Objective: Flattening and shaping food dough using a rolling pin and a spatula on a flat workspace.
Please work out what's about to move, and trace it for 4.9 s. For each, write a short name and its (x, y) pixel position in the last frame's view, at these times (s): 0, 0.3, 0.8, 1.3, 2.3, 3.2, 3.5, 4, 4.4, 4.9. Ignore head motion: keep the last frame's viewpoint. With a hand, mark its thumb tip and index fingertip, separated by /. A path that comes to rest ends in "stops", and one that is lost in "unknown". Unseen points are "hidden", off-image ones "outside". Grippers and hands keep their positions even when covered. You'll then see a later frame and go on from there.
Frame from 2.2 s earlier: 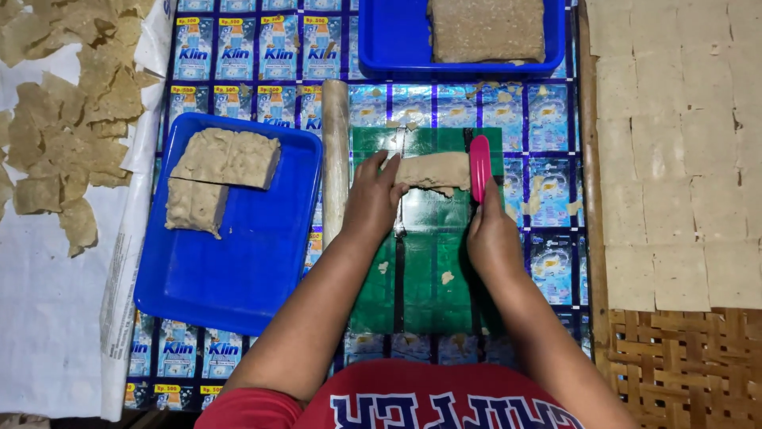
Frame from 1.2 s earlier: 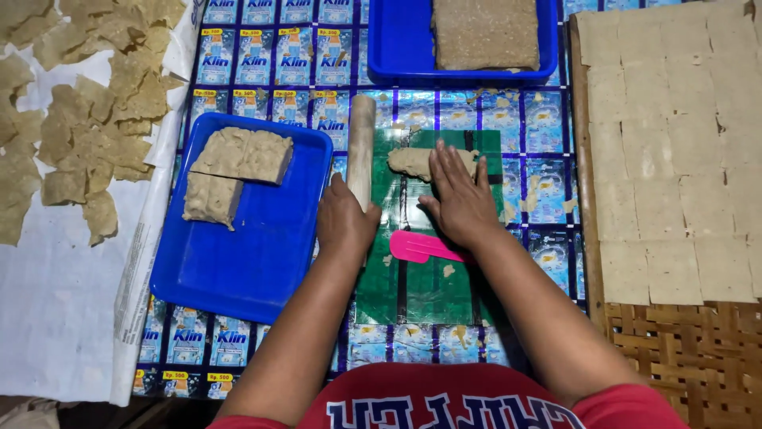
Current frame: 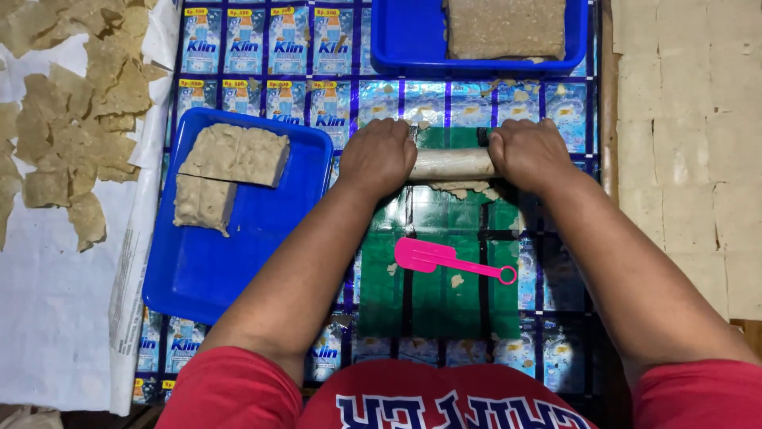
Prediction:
wooden rolling pin: (452, 164) (452, 168) (439, 185) (438, 178) (442, 215) (440, 210) (441, 240) (440, 198) (439, 188) (439, 225)
piece of beige dough: (455, 182) (455, 182) (438, 183) (439, 192) (440, 188) (439, 187) (443, 202) (438, 188) (436, 186) (440, 194)
left hand: (411, 140)/(402, 140) (409, 145)/(405, 117) (404, 170)/(397, 133) (398, 148)/(396, 111) (414, 209)/(408, 174) (408, 195)/(397, 162) (404, 255)/(398, 217) (405, 164)/(396, 137) (397, 154)/(390, 122) (399, 232)/(394, 197)
right hand: (493, 139)/(502, 150) (493, 141)/(493, 105) (470, 161)/(483, 126) (471, 145)/(480, 105) (468, 231)/(477, 194) (470, 204)/(495, 167) (472, 266)/(500, 226) (475, 172)/(494, 143) (470, 158)/(483, 125) (474, 232)/(495, 192)

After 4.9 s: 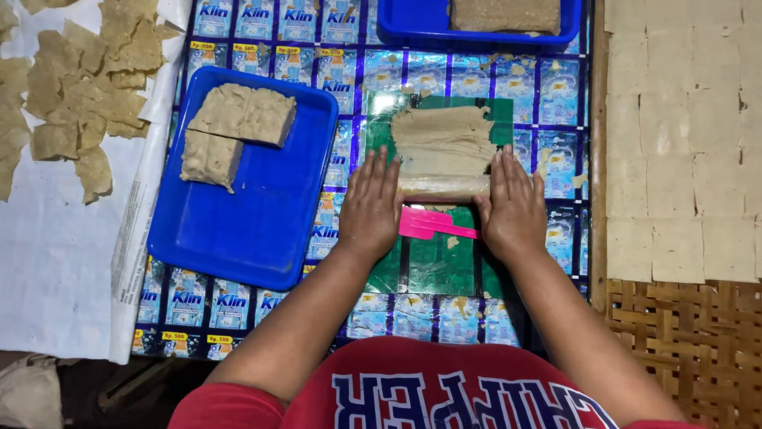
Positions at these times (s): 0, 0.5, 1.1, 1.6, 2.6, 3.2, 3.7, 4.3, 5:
wooden rolling pin: (441, 189) (439, 188) (439, 150) (434, 188) (441, 164) (433, 209) (439, 180) (446, 159) (366, 134)
pink plastic spatula: (445, 226) (445, 226) (445, 226) (445, 226) (445, 226) (445, 226) (445, 226) (445, 226) (443, 253)
piece of beige dough: (443, 150) (443, 159) (437, 166) (435, 158) (443, 177) (445, 159) (439, 163) (445, 174) (444, 159)
left hand: (401, 195)/(396, 160) (409, 188)/(395, 150) (387, 118)/(382, 71) (396, 179)/(389, 145) (395, 132)/(386, 85) (402, 232)/(394, 195) (413, 172)/(397, 136) (433, 148)/(409, 98) (379, 189)/(352, 157)
right hand: (475, 196)/(496, 156) (471, 189)/(501, 149) (470, 106)/(486, 75) (471, 184)/(494, 145) (477, 121)/(492, 86) (473, 226)/(491, 184) (470, 166)/(495, 131) (474, 113)/(494, 71) (457, 266)/(449, 248)

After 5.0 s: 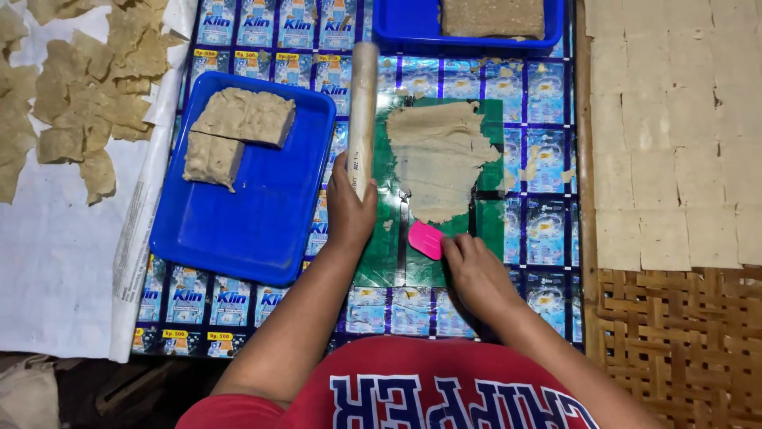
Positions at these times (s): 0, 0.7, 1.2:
pink plastic spatula: (442, 247) (480, 222) (478, 191)
left hand: (374, 184)/(347, 151) (380, 196)/(366, 163) (380, 195)/(367, 162)
right hand: (452, 260)/(445, 243) (478, 235)/(487, 237) (476, 205)/(486, 203)

